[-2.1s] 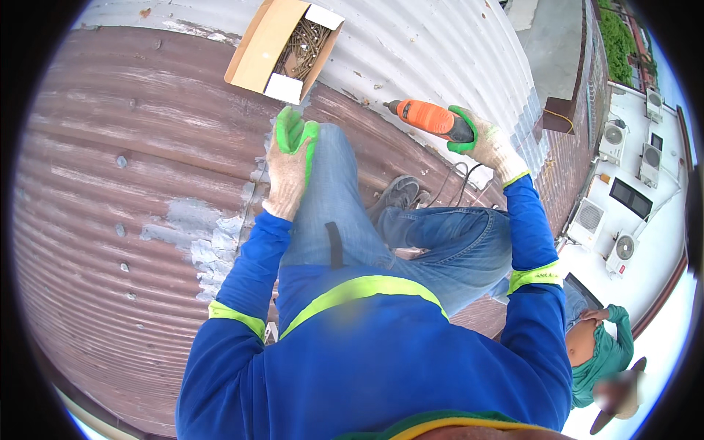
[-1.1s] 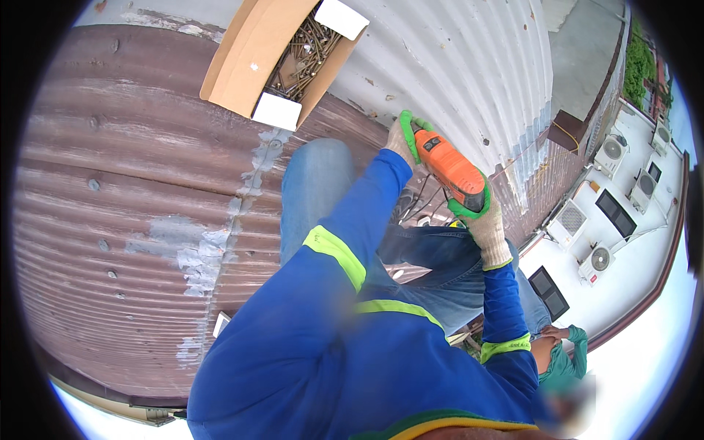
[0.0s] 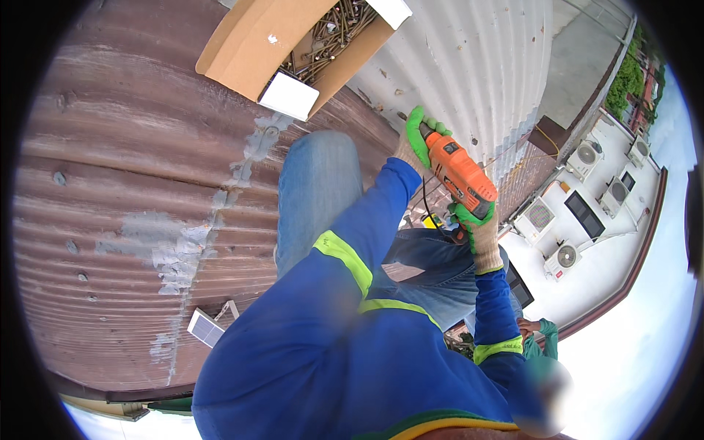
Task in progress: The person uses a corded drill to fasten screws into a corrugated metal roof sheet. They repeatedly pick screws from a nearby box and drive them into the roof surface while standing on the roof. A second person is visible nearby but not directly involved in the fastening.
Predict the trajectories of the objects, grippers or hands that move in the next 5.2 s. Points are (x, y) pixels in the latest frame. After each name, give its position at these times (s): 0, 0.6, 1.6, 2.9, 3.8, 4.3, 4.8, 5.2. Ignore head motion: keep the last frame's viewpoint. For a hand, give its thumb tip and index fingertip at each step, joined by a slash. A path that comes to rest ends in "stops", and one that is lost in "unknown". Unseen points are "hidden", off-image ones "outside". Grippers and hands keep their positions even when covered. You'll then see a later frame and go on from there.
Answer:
orange corded drill: (461, 175) (443, 184) (463, 171) (463, 173) (463, 174) (463, 174) (460, 183) (503, 251)
left hand: (419, 107)/(425, 120) (391, 114)/(413, 123) (424, 126)/(433, 133) (428, 121)/(432, 133) (426, 123)/(436, 134) (411, 123)/(426, 130) (402, 117)/(425, 119) (515, 200)/(523, 165)
right hand: (456, 208)/(465, 194) (436, 217)/(442, 204) (464, 204)/(467, 188) (459, 207)/(466, 191) (459, 207)/(467, 191) (459, 206)/(466, 192) (457, 221)/(479, 193) (482, 270)/(473, 235)

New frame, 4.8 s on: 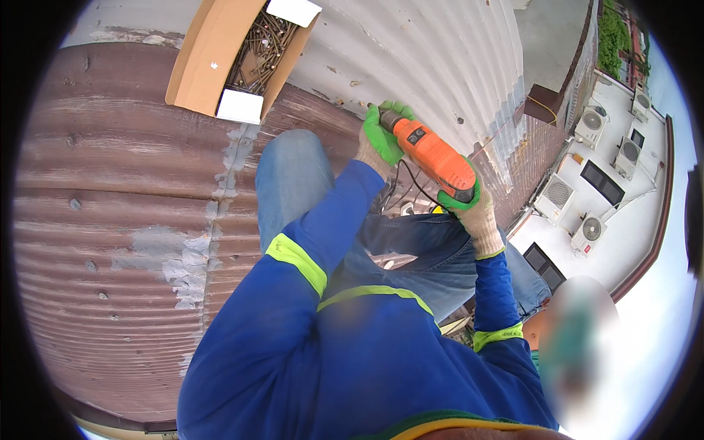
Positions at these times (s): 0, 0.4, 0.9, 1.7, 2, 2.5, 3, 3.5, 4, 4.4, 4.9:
orange corded drill: (437, 157) (477, 209) (498, 262) (502, 296) (507, 302) (514, 311) (516, 306) (514, 301) (516, 321) stops
left hand: (367, 107)/(389, 103) (417, 125)/(440, 97) (528, 300)/(539, 242) (538, 333)/(561, 289) (546, 359)/(593, 281) (545, 373)/(608, 313) (549, 368)/(612, 306) (566, 358)/(620, 289) (544, 403)/(604, 346) (534, 410)/(595, 345) (527, 415)/(597, 347)
right hand: (441, 196)/(460, 164) (467, 238)/(452, 203) (465, 267)/(453, 226) (476, 308)/(457, 253) (477, 309)/(459, 259) (477, 306)/(461, 267) (479, 306)/(461, 262) (478, 305)/(463, 262) (480, 304)/(464, 266) (477, 306)/(460, 267) (476, 306)/(459, 270)

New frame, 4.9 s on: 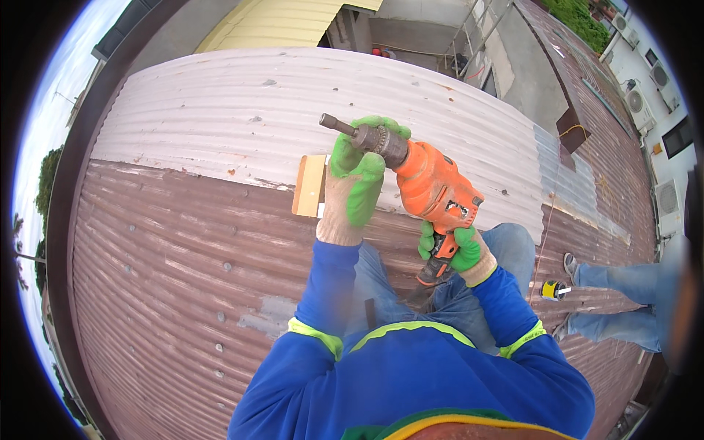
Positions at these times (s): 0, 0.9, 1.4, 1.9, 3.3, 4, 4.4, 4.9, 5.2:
orange corded drill: (437, 188) (432, 189) (434, 189) (434, 191) (428, 201) (421, 206) (432, 192) (446, 223) (444, 215)
left hand: (376, 159)/(375, 114) (324, 133)/(341, 112) (391, 135)/(377, 96) (396, 139)/(375, 112) (340, 181)/(351, 139) (310, 186)/(332, 153) (355, 157)/(372, 145) (419, 204)/(433, 206) (415, 201)/(431, 202)
right hand: (462, 231)/(429, 213) (456, 230)/(425, 213) (462, 230)/(429, 214) (453, 235)/(424, 213) (436, 242)/(427, 217) (435, 248)/(424, 223) (449, 231)/(440, 213) (447, 244)/(459, 223) (446, 231)/(456, 206)

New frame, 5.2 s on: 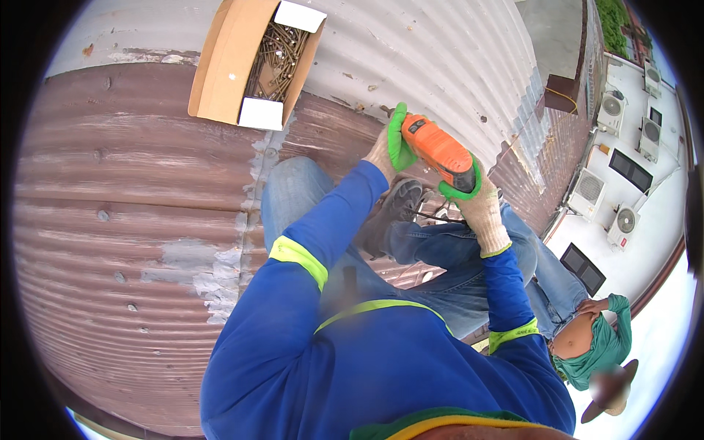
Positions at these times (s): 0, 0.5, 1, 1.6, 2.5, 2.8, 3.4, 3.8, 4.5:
orange corded drill: (439, 152) (449, 137) (440, 135) (449, 145) (455, 138) (453, 143) (451, 139) (456, 144) (593, 200)
left hand: (397, 104)/(419, 115) (397, 104)/(432, 109) (374, 104)/(397, 99) (389, 99)/(406, 103) (384, 95)/(401, 102) (395, 97)/(407, 106) (383, 104)/(409, 106) (379, 133)/(395, 145) (237, 185)/(209, 161)
right hand: (442, 187)/(462, 153) (455, 172)/(468, 137) (461, 168)/(464, 119) (450, 177)/(465, 154) (461, 172)/(471, 156) (457, 176)/(462, 164) (453, 166)/(457, 155) (461, 170)/(466, 158) (580, 240)/(570, 203)

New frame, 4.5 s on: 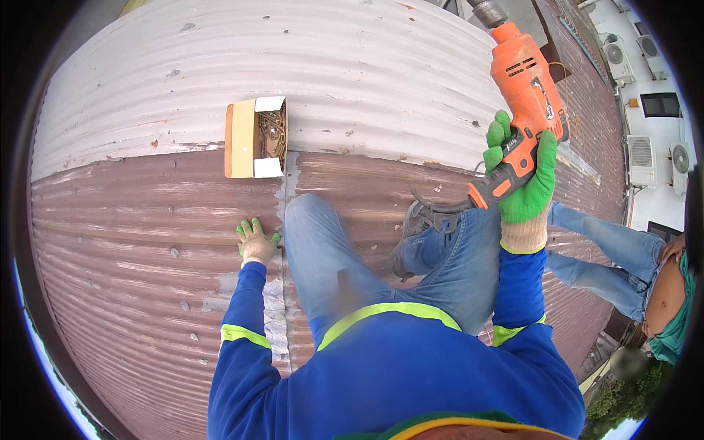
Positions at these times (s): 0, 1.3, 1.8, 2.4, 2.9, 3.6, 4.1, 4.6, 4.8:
orange corded drill: (527, 93) (452, 121) (616, 169) hidden hidden (395, 84) (392, 79) stops
left hand: (276, 233)/(254, 218) (430, 69)/(432, 79) (592, 81)/(571, 94) unknown
right hand: (546, 141)/(515, 117) (476, 159)/(456, 154) (641, 236)/(606, 227) unknown

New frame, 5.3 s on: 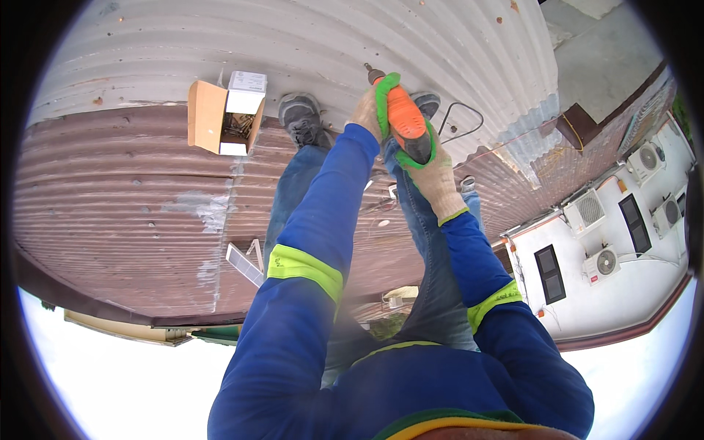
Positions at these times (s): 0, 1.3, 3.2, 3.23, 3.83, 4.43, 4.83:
orange corded drill: (404, 115) (410, 133) (441, 114) (441, 114) (442, 111) (432, 113) (393, 129)
left hand: (394, 76)/(396, 85) (360, 82)/(369, 96) (243, 118)/(236, 117) (243, 117)/(236, 117) (243, 123)/(236, 120) (228, 131)/(226, 129) (325, 94)/(336, 90)
right hand: (400, 154)/(424, 118) (415, 178)/(439, 139) (450, 147)/(440, 136) (453, 146)/(440, 135) (454, 147)/(440, 133) (444, 153)/(430, 135) (420, 176)/(401, 151)

